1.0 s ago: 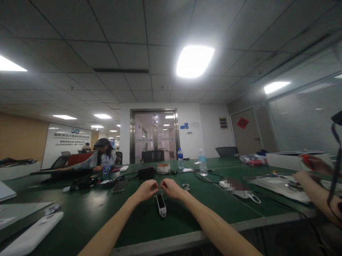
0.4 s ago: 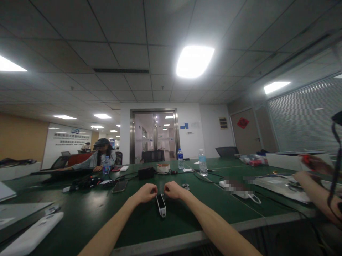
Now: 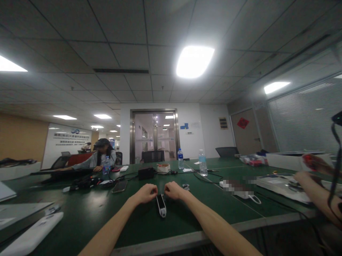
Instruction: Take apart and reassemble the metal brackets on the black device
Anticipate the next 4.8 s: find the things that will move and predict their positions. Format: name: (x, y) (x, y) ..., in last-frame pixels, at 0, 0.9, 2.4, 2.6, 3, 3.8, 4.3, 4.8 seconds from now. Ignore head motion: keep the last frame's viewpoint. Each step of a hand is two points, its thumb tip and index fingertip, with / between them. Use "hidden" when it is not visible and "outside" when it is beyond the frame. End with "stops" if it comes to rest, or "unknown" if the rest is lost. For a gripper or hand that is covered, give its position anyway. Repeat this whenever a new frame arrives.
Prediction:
left hand: (155, 194)/(157, 196) (154, 195)/(157, 196) (154, 200)/(156, 198) (154, 200)/(156, 198) (155, 201)/(156, 198) (158, 202)/(157, 198) stops
right hand: (167, 192)/(165, 194) (167, 193)/(165, 194) (170, 197)/(167, 197) stops

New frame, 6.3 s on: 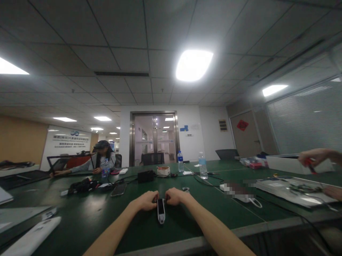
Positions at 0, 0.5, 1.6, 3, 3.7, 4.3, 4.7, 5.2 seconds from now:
left hand: (159, 206)/(157, 202) (158, 205)/(157, 202) (156, 205)/(157, 202) (153, 205)/(155, 203) (155, 201)/(156, 196) (157, 195)/(157, 196) (151, 201)/(151, 203) (152, 203)/(153, 203)
right hand: (168, 204)/(166, 203) (170, 202)/(168, 202) (181, 190)/(178, 190) (170, 199)/(169, 199) (164, 196)/(161, 195) (161, 195)/(159, 194) (168, 200)/(166, 200) (167, 201)/(166, 200)

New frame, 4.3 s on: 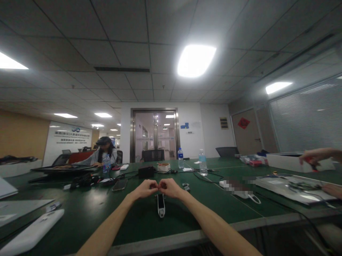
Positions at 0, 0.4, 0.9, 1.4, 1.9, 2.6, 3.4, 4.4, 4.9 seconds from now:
left hand: (157, 190)/(157, 190) (151, 196)/(151, 197) (152, 197)/(153, 198) (155, 195)/(154, 196) (155, 194)/(155, 194) (155, 201)/(154, 200) (153, 202)/(153, 203) (150, 198)/(151, 199) (150, 202)/(152, 198)
right hand: (161, 190)/(159, 189) (168, 194)/(166, 195) stops

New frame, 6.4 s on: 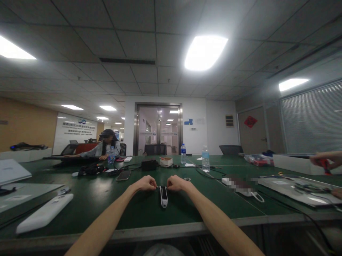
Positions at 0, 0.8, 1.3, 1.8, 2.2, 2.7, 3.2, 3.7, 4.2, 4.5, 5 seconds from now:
left hand: (154, 189)/(156, 189) (156, 189)/(156, 188) (158, 187)/(156, 189) (160, 188)/(157, 187) (161, 188)/(159, 186) (160, 192)/(160, 186) (158, 190)/(158, 185) (160, 185)/(159, 180) (162, 181)/(161, 179) stops
right hand: (170, 189)/(168, 189) (169, 189)/(167, 189) (169, 189)/(168, 189) (169, 188)/(168, 188) (170, 189)/(168, 189) (172, 183)/(170, 183) (175, 184)/(171, 183) (171, 180)/(170, 180) (162, 179)/(163, 178) stops

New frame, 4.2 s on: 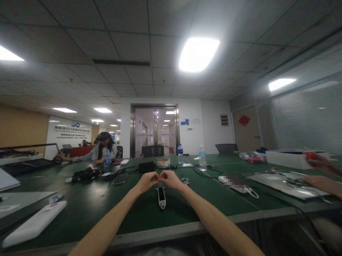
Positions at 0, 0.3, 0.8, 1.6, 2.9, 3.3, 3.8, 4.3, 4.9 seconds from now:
left hand: (159, 183)/(158, 181) (159, 182)/(158, 181) (159, 182)/(157, 181) (154, 190)/(154, 190) (153, 192)/(154, 190) (151, 191)/(151, 190) (153, 191)/(151, 190) stops
right hand: (160, 180)/(160, 180) (159, 181)/(159, 180) (161, 181)/(159, 180) (187, 177)/(183, 177) (168, 186)/(166, 187) (164, 189)/(164, 190) (164, 189)/(164, 189) (164, 186)/(164, 187) (188, 182)/(186, 181)

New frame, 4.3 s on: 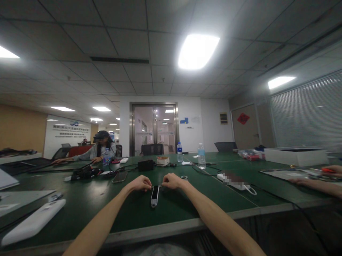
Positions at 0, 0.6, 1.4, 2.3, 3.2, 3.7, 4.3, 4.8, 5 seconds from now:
black and silver oblong device: (155, 196) (155, 196) (155, 196) (155, 196) (155, 196) (155, 196) (139, 189) (143, 191) (151, 193)
left hand: (152, 189)/(151, 188) (153, 190)/(151, 188) (152, 191)/(151, 187) (151, 191)/(151, 187) (153, 190)/(153, 188) (153, 190)/(153, 188) (135, 184)/(137, 184) (141, 185)/(143, 184) (149, 186)/(150, 185)
right hand: (163, 184)/(163, 184) (187, 179)/(185, 178) (186, 177)/(184, 176) (161, 188)/(161, 188) (161, 189)/(161, 188) (160, 186)/(161, 188) (164, 184)/(165, 184) (169, 181)/(170, 182) (176, 171)/(176, 173)

